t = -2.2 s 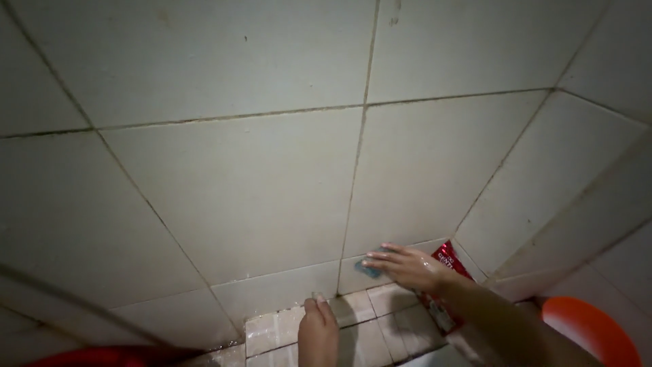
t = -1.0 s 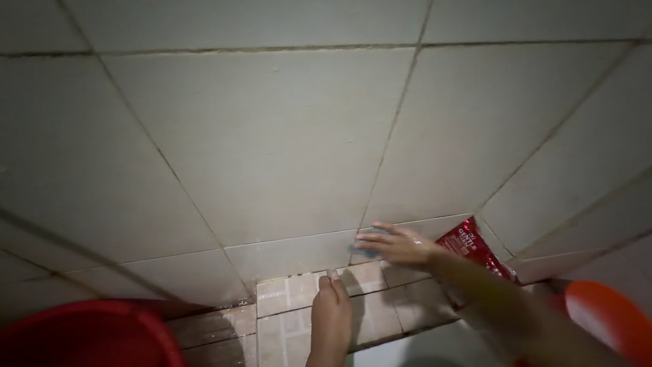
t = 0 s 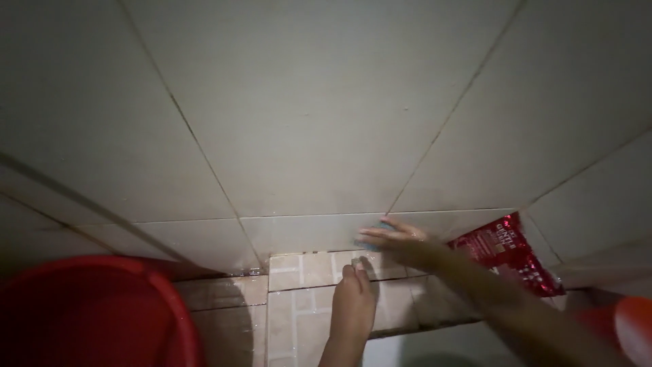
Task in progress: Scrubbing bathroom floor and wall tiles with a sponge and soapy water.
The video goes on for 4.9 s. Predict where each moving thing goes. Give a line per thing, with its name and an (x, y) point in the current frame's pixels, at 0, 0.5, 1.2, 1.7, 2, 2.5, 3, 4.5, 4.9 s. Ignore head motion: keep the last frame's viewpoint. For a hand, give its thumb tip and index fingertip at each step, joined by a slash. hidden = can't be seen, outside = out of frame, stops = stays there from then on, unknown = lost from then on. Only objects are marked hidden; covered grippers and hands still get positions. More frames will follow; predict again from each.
blue-green scouring sponge: (373, 238) (404, 246) (358, 237) (349, 230) (344, 226) (436, 230) (346, 236) (487, 209) (428, 202)
translucent water hose: (358, 263) (357, 263) (361, 253) (375, 303) (387, 298) (395, 303) (389, 308) (427, 304) (435, 308)
left hand: (359, 265)/(361, 279) (360, 264)/(360, 278) (368, 251)/(367, 262) (390, 193)/(399, 222) (406, 181)/(413, 211) (418, 185)/(425, 215) (404, 192)/(405, 213) (449, 205)/(453, 229) (456, 206)/(460, 230)
right hand: (392, 247)/(369, 239) (409, 253)/(390, 242) (373, 252)/(358, 242) (388, 229)/(378, 236) (382, 241)/(368, 222) (445, 244)/(422, 233) (422, 246)/(411, 240) (465, 221)/(476, 210) (423, 224)/(436, 205)

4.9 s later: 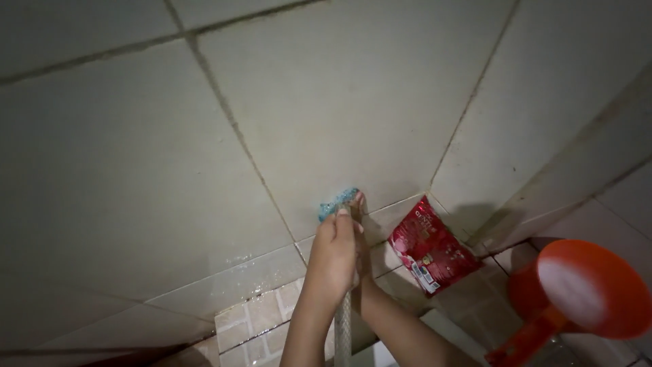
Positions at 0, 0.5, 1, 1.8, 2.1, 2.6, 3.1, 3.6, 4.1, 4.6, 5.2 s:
blue-green scouring sponge: (339, 203) (371, 180) (426, 147) (212, 261) (160, 291) (91, 341) (168, 324) (112, 343) (132, 327) (166, 325) (198, 314)
translucent water hose: (343, 324) (348, 317) (352, 317) outside outside (123, 353) (132, 358) (143, 361) (139, 354) stops
left hand: (342, 211)/(358, 232) (349, 200)/(365, 219) (348, 188)/(366, 211) (190, 281)/(211, 290) (150, 318)/(175, 327) (116, 356)/(138, 352) (138, 362)/outside (148, 360)/outside (141, 357)/outside stops
right hand: (341, 227)/(348, 204) (360, 203)/(362, 201) (403, 175)/(420, 148) (237, 282)/(198, 269) (186, 307)/(147, 297) (119, 354)/(74, 344) (186, 338)/(163, 329) (142, 352)/(106, 344) (156, 339)/(133, 327) (182, 340)/(162, 333) (203, 333)/(188, 323)

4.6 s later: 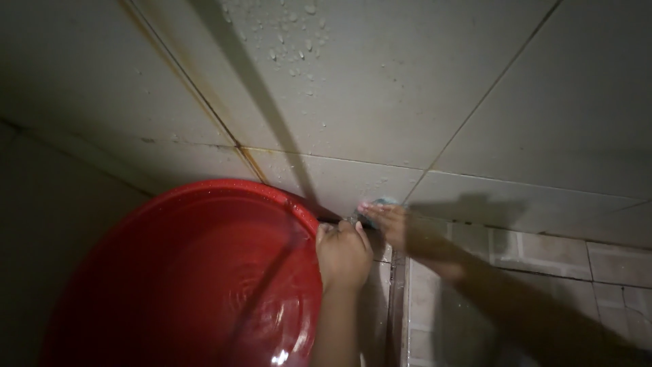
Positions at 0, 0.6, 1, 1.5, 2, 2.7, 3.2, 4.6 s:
blue-green scouring sponge: (376, 208) (378, 212) (328, 198) (371, 209) (348, 207) (413, 227) (492, 282) outside
translucent water hose: (354, 220) (354, 222) (349, 223) (350, 222) (347, 222) (357, 228) (457, 361) outside
left hand: (359, 224)/(352, 237) (358, 226)/(351, 237) (356, 231)/(352, 239) (354, 226)/(349, 237) (353, 227)/(349, 239) (360, 232)/(348, 242) (431, 226)/(432, 243) (423, 234)/(460, 257)
right hand: (381, 230)/(368, 213) (374, 233)/(364, 215) (345, 216)/(320, 197) (380, 239)/(362, 219) (357, 233)/(334, 216) (427, 244)/(414, 226) (452, 264)/(428, 275) (397, 172)/(391, 164)

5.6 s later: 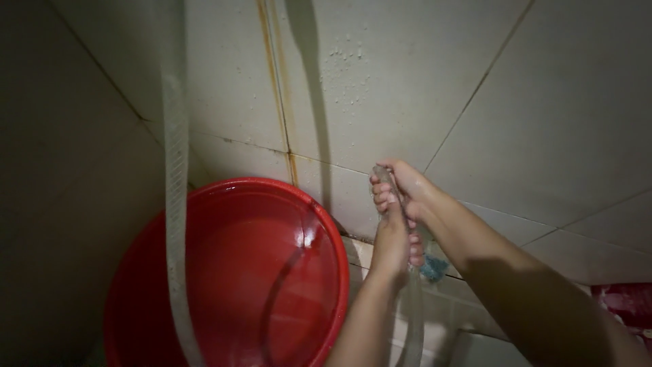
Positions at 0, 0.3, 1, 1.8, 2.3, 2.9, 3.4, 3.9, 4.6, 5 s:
translucent water hose: (415, 311) (416, 314) (424, 338) (411, 346) (415, 349) (402, 281) (386, 282) (417, 293) (467, 307) (454, 302)
left hand: (389, 198)/(408, 226) (397, 206)/(415, 236) (400, 245)/(425, 280) (388, 258)/(399, 279) (398, 270)/(409, 274) (405, 285)/(400, 294) (390, 289)/(386, 292) (419, 294)/(413, 278) (451, 319)/(459, 296) (454, 312)/(450, 298)
right hand: (378, 165)/(377, 180) (383, 176)/(388, 188) (396, 219)/(399, 230) (396, 271)/(401, 286) (410, 272)/(414, 288) (396, 260)/(392, 267) (396, 269)/(389, 266) (421, 280)/(415, 275) (486, 269)/(485, 262) (462, 282)/(463, 278)

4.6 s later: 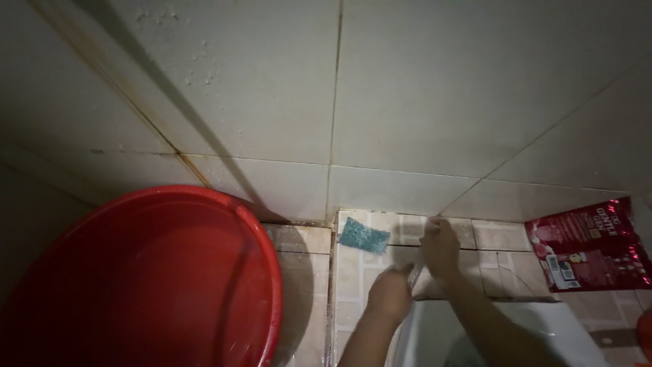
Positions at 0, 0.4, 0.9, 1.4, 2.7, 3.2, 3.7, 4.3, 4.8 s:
translucent water hose: (417, 268) (405, 266) (412, 254) (403, 257) (525, 257) (549, 252) (579, 243) (426, 251) (384, 264)
left hand: (401, 284)/(407, 260) (405, 276)/(401, 263) (420, 272)/(411, 264) (414, 272)/(414, 287) (547, 280)/(527, 294) (562, 279)/(542, 291) (594, 271)/(572, 282) (439, 267)/(433, 274) (388, 285)/(387, 294)
right hand: (430, 227)/(429, 221) (412, 245)/(414, 240) (420, 209)/(407, 226) (407, 209)/(404, 226) (559, 226)/(551, 238) (593, 224)/(579, 235) (633, 210)/(619, 225) (463, 200)/(448, 218) (399, 235)/(385, 236)

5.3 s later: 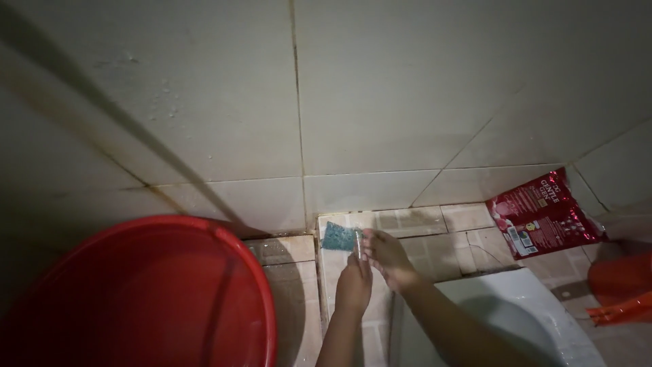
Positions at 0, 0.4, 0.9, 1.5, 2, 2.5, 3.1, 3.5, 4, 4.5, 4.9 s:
translucent water hose: (359, 250) (361, 243) (349, 238) (309, 356) stops
orange plastic water dipper: (624, 288) (624, 288) (624, 288) (624, 288) (624, 288) (624, 288) (624, 288) outside (645, 306) outside (528, 260)
left hand: (366, 256)/(363, 262) (362, 236)/(358, 242) (369, 245)/(346, 232) (442, 301)/(401, 275) (563, 351)/(499, 320) outside/(584, 364) outside/(599, 353) outside outside outside outside
right hand: (366, 237)/(360, 235) (373, 235)/(366, 231) (389, 258)/(383, 251) (484, 310)/(470, 293) outside/(584, 355) outside outside outside outside outside outside

